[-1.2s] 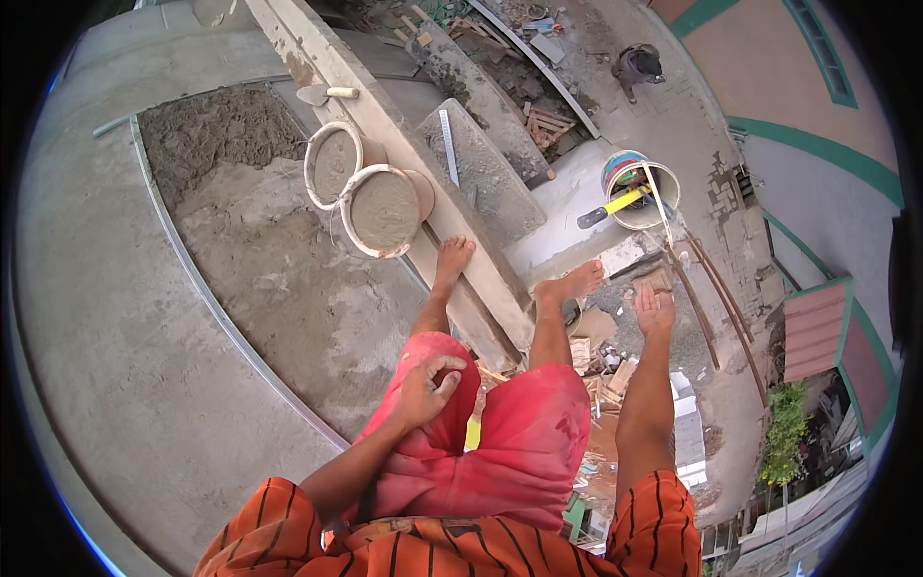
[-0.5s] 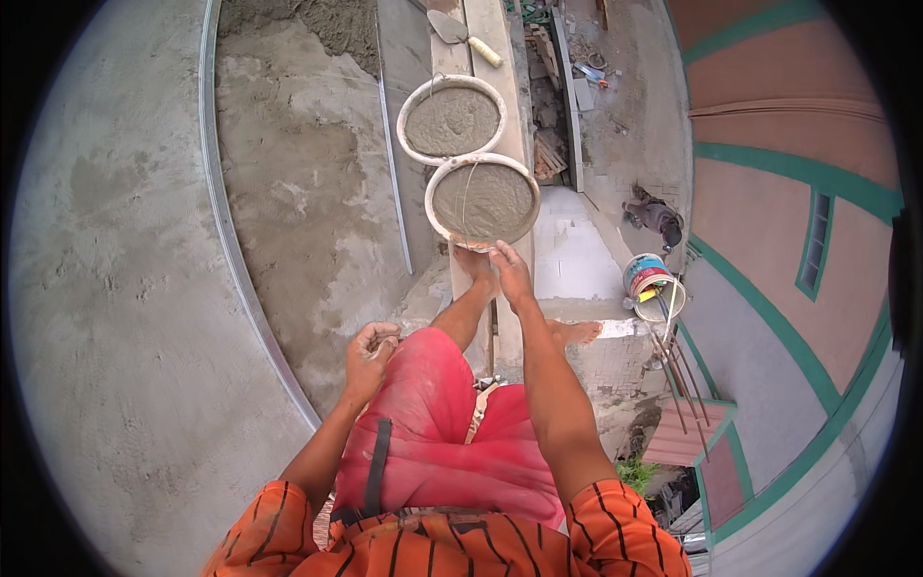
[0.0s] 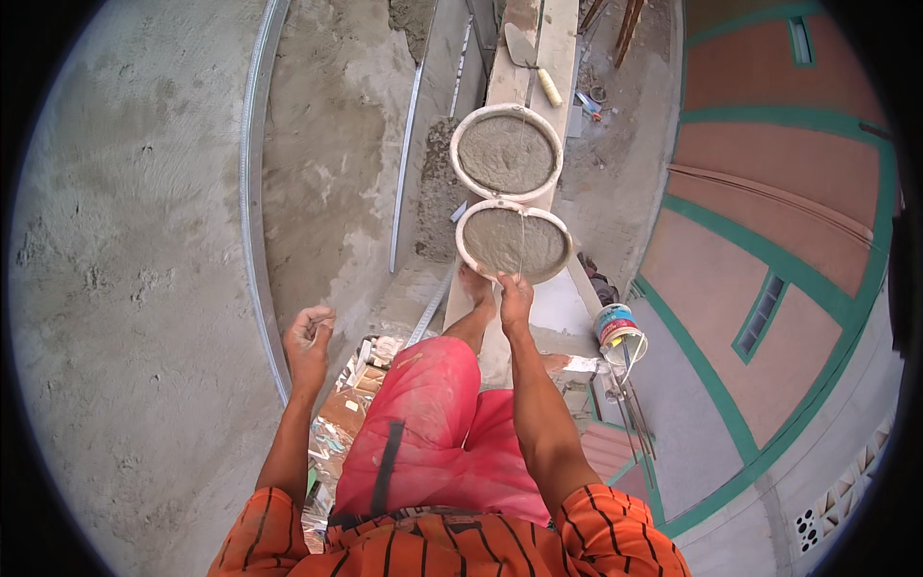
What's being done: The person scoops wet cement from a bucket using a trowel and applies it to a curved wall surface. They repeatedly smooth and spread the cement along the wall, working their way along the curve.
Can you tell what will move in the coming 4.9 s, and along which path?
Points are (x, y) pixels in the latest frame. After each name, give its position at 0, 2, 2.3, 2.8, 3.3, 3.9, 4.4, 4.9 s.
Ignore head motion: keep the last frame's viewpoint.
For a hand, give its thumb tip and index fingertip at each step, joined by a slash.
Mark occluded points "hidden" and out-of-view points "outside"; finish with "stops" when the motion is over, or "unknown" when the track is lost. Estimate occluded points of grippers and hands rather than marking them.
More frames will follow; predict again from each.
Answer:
pale orange bucket of cement: (513, 242) (554, 12) stops
trowel with wooden handle: (531, 61) (531, 61) (531, 61) (534, 63) (561, 91) (516, 163) (515, 189) (531, 187)
right hand: (502, 272)/(507, 287) (573, 32)/(589, 26) (575, 41)/(590, 36) (551, 80)/(557, 68) (577, 111)/(585, 107) (541, 175)/(557, 169) (523, 179)/(534, 189) (541, 190)/(547, 195)

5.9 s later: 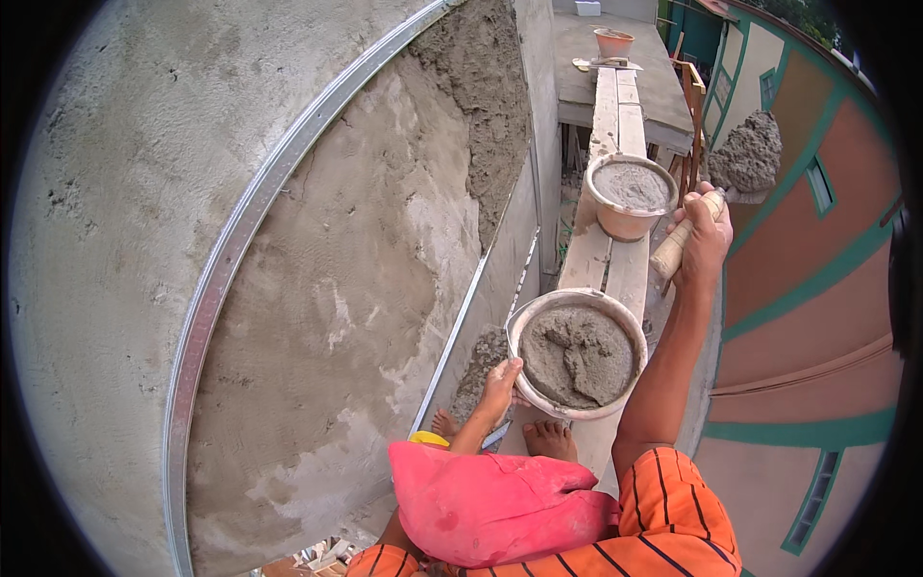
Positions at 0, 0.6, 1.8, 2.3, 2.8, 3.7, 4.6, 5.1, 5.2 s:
pale orange bucket of cement: (577, 353) (580, 343) (569, 371) stops
trowel with wooden handle: (725, 188) (440, 225) (601, 388) (798, 245) (314, 267) (607, 389) (641, 349) (718, 165) (615, 134)
left hand: (518, 360)/(525, 361) (517, 361)/(527, 360) (525, 375)/(527, 381) (387, 463)/(385, 461) (413, 480)/(408, 473) (527, 421)/(526, 389) (360, 401)/(355, 383) (243, 458)/(235, 451) (245, 448)/(237, 440)
right hand: (691, 196)/(698, 183) (437, 302)/(449, 283) (621, 395)/(613, 400) (729, 200)/(747, 201) (329, 356)/(326, 315) (619, 395)/(628, 405) (653, 377)/(643, 359) (657, 159)/(686, 164) (560, 145)/(586, 143)

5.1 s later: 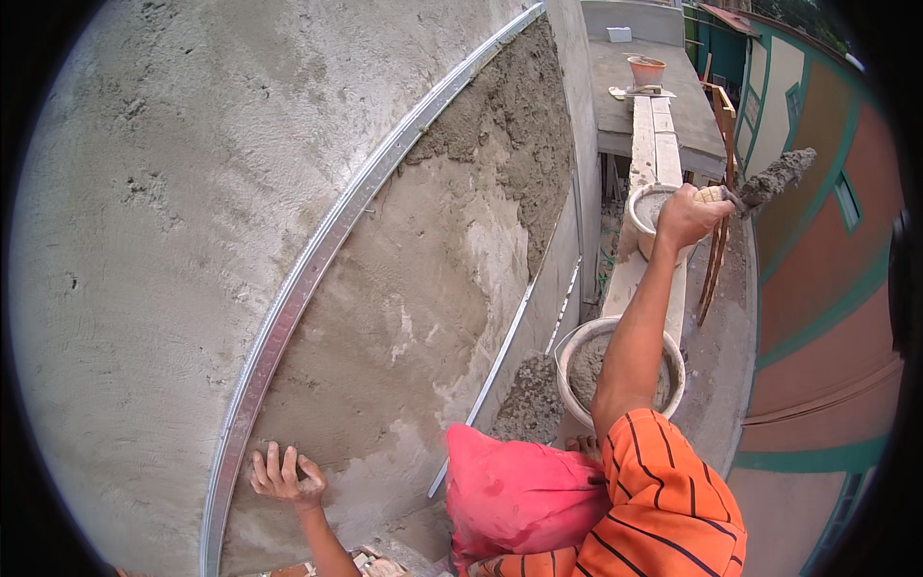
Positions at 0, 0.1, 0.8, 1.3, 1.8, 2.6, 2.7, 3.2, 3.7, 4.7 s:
trowel with wooden handle: (743, 195) (655, 170) (673, 351) (663, 395) (649, 401) (684, 157) (567, 148) (642, 331) (648, 402) (719, 280)
left hand: (295, 458)/(288, 450) (298, 449)/(292, 440) (274, 464)/(269, 459) (270, 460)/(269, 455) (271, 463)/(273, 455) (273, 461)/(267, 451) (277, 453)/(270, 444) (261, 469)/(255, 464) (268, 464)/(268, 458) (263, 500)/(264, 493)
right hand: (692, 190)/(718, 193) (607, 179)/(629, 177) (688, 365)/(698, 361) (671, 409)/(675, 417) (657, 414)/(658, 423) (632, 150)/(658, 155) (532, 183)/(550, 171) (680, 356)/(684, 342) (658, 410)/(663, 419) (677, 290)/(693, 258)

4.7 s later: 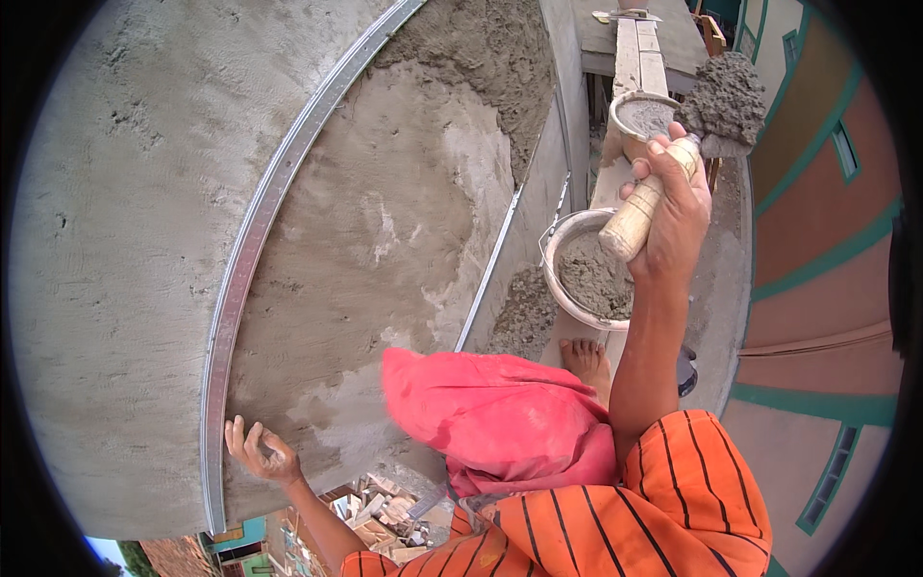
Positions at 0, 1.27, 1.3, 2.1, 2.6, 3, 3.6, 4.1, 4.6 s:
trowel with wooden handle: (697, 144) (400, 74) (387, 97) (581, 43) (589, 173) (594, 210) (457, 97) (419, 74) (346, 150)
left hand: (258, 434)/(258, 425) (337, 412)/(335, 402) (338, 415)/(336, 406) (319, 326)/(330, 320) (335, 106)/(349, 93) (345, 98)/(350, 93) (326, 230)/(352, 214) (329, 303)/(350, 286) (352, 291)/(372, 277)
right hand: (652, 149)/(668, 127) (369, 143)/(377, 117) (357, 164)/(364, 136) (501, 36)/(526, 32) (571, 237)/(573, 214) (575, 278)/(579, 258) (438, 123)/(438, 122) (414, 119)/(424, 127) (383, 187)/(393, 179)

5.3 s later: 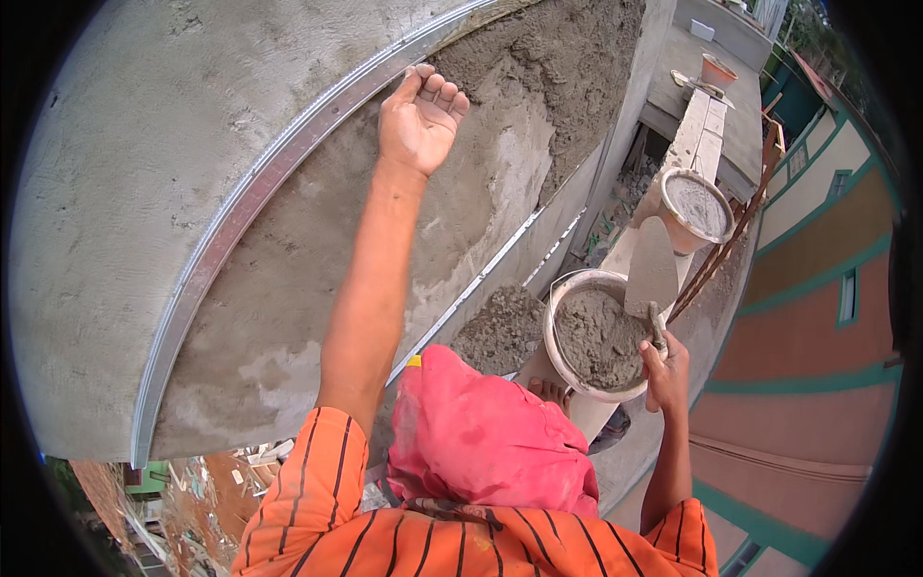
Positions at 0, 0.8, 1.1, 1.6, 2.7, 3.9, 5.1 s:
trowel with wooden handle: (652, 296) (624, 325) (627, 360) (640, 363) (753, 275) (512, 85) (491, 169)
small metal nail: hidden (558, 169) (482, 280) hidden hidden hidden hidden
left hand: (413, 72)/(423, 72) (558, 190)/(571, 191) (489, 296)/(490, 267) (407, 346)/(409, 336) (222, 337)/(228, 330) (242, 335)/(247, 331) (237, 335)/(243, 328)
right hand: (643, 342)/(646, 348) (643, 342)/(649, 342) (633, 371)/(637, 371) (647, 387)/(645, 394) (711, 270)/(731, 255) (467, 92)/(472, 99) (491, 225)/(502, 203)

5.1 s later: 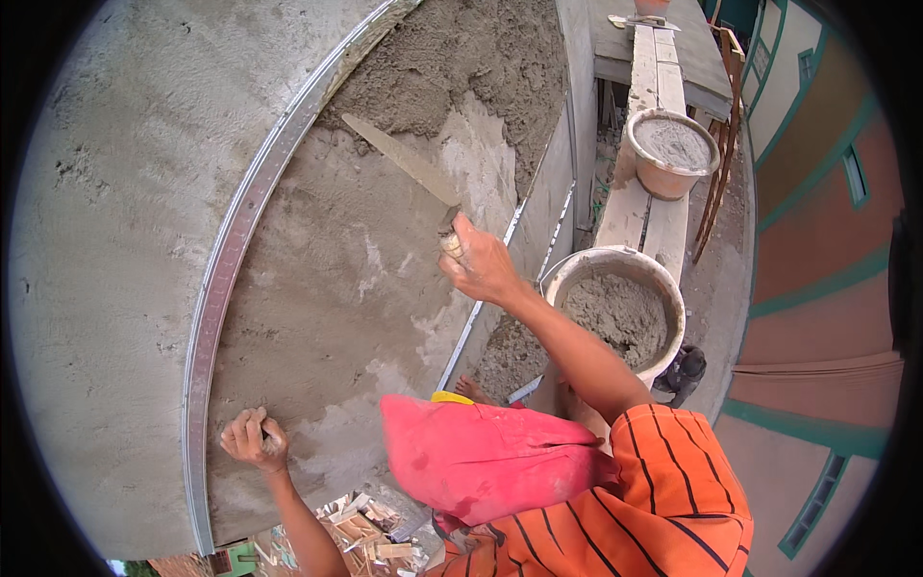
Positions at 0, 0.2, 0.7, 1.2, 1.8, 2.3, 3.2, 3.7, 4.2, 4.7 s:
trowel with wooden handle: (436, 188) (534, 213) (629, 299) (681, 312) (656, 305) (640, 332) (643, 319) (613, 163) (495, 201) (683, 316)
left hand: (257, 418)/(259, 411) (251, 417)/(255, 412) (255, 431)/(256, 427) (259, 424)/(259, 424) (260, 409)/(263, 404) (347, 373)/(346, 366) (298, 367)/(299, 360) (395, 475)/(396, 472) (462, 411)/(458, 401) (572, 314)/(565, 309)
right hand: (455, 243)/(459, 217) (591, 283)/(586, 262) (653, 324)/(657, 325) (706, 349)/(721, 340) (667, 323)/(674, 316) (654, 350)/(656, 355) (654, 356)/(642, 342) (554, 170)/(579, 169) (495, 298)/(509, 275) (676, 299)/(676, 291)

